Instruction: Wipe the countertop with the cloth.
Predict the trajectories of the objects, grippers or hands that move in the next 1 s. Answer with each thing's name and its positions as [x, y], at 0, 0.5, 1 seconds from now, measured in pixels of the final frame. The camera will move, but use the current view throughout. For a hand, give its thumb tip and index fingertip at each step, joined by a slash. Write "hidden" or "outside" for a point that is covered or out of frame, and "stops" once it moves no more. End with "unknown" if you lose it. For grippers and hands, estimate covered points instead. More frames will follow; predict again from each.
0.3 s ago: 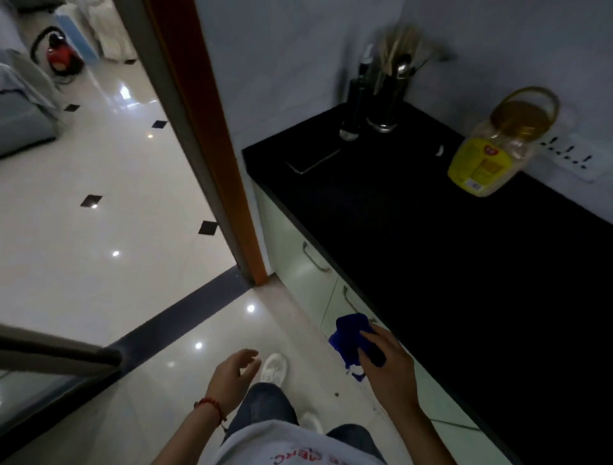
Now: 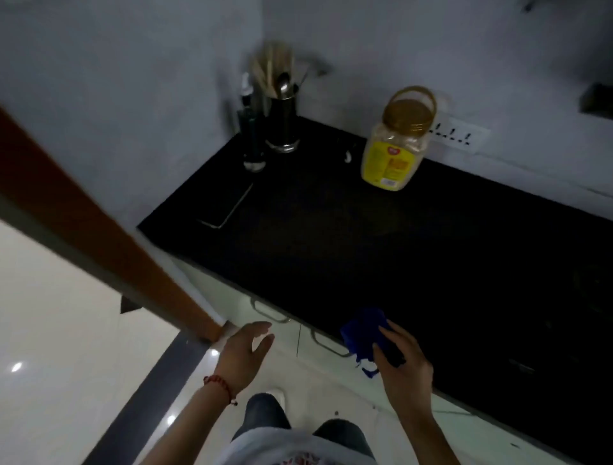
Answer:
blue cloth: [367, 336] [412, 296] [420, 210]
left hand: [270, 334]/[269, 323] [341, 256]/[341, 239] [350, 246]/[346, 242]
right hand: [376, 346]/[380, 324] [417, 307]/[428, 291] [427, 215]/[435, 208]

